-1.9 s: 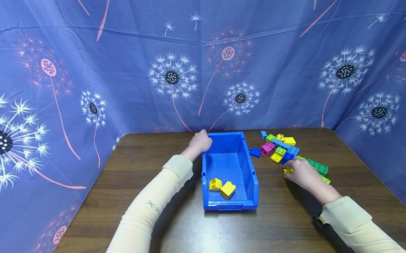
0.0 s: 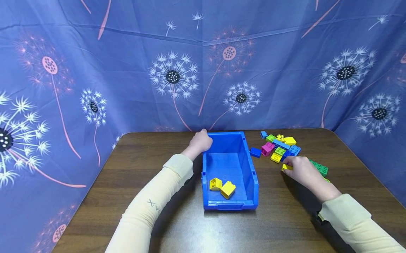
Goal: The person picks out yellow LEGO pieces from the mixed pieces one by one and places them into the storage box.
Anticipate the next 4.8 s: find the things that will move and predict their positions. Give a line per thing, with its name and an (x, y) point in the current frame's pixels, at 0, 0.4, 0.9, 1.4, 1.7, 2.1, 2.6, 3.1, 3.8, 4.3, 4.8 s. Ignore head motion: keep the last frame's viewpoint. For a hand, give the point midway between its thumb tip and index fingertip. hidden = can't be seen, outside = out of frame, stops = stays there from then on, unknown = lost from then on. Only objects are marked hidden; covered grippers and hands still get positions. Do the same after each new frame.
small yellow LEGO brick: (286, 167) (284, 164) (280, 158) (277, 154) (273, 151) (267, 150) (257, 151) (243, 155) (226, 166) (222, 176) (218, 187)
right hand: (289, 169) (287, 164) (284, 159) (280, 155) (275, 152) (268, 152) (257, 153) (243, 157) (226, 169) (221, 180) (217, 191)

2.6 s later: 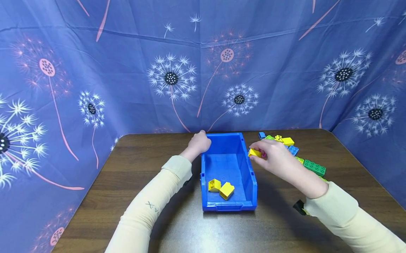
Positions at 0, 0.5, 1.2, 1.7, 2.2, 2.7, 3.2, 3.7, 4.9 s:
small yellow LEGO brick: (255, 153) (241, 157) (224, 168) (220, 178) (216, 190) (216, 192) (215, 197) stops
right hand: (255, 155) (240, 159) (224, 171) (219, 182) (215, 193) (214, 195) (215, 193) (221, 186) (251, 159)

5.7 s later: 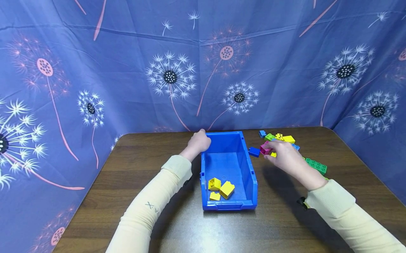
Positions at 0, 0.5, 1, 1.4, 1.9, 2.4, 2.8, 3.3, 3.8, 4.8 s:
right hand: (270, 154) (275, 155) (276, 155) (277, 157) (278, 156) (276, 157) (275, 157) (276, 157) (275, 158) (274, 155)

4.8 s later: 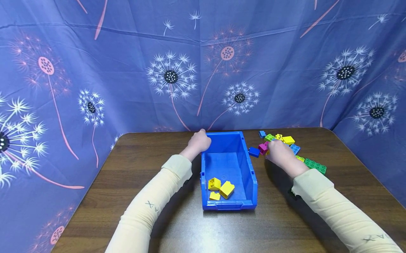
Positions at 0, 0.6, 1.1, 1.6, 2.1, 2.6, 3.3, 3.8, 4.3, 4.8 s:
square yellow LEGO brick: hidden (267, 149) (265, 147) (260, 146) (253, 146) (245, 151) (237, 160) (233, 171) (233, 179) (232, 186)
right hand: (274, 155) (270, 152) (267, 150) (262, 147) (254, 147) (245, 152) (235, 163) (231, 175) (232, 183) (231, 191)

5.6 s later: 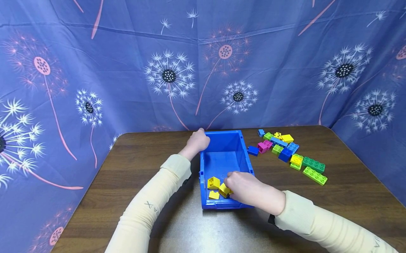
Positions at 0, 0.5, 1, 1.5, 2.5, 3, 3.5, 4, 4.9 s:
square yellow LEGO brick: (230, 191) hidden hidden hidden (239, 192) stops
right hand: (231, 195) (231, 193) (230, 193) (230, 193) (231, 182) (236, 165) (248, 153) (268, 146) (290, 145)

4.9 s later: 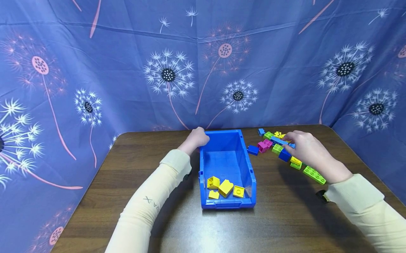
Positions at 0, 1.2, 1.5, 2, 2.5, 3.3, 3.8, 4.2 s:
square yellow LEGO brick: (296, 161) (296, 161) (295, 157) (295, 158) (295, 158) (294, 154) (289, 150) (285, 147)
right hand: (290, 144) (298, 155) (298, 158) (301, 160) (301, 160) (299, 155) (294, 150) (289, 147)

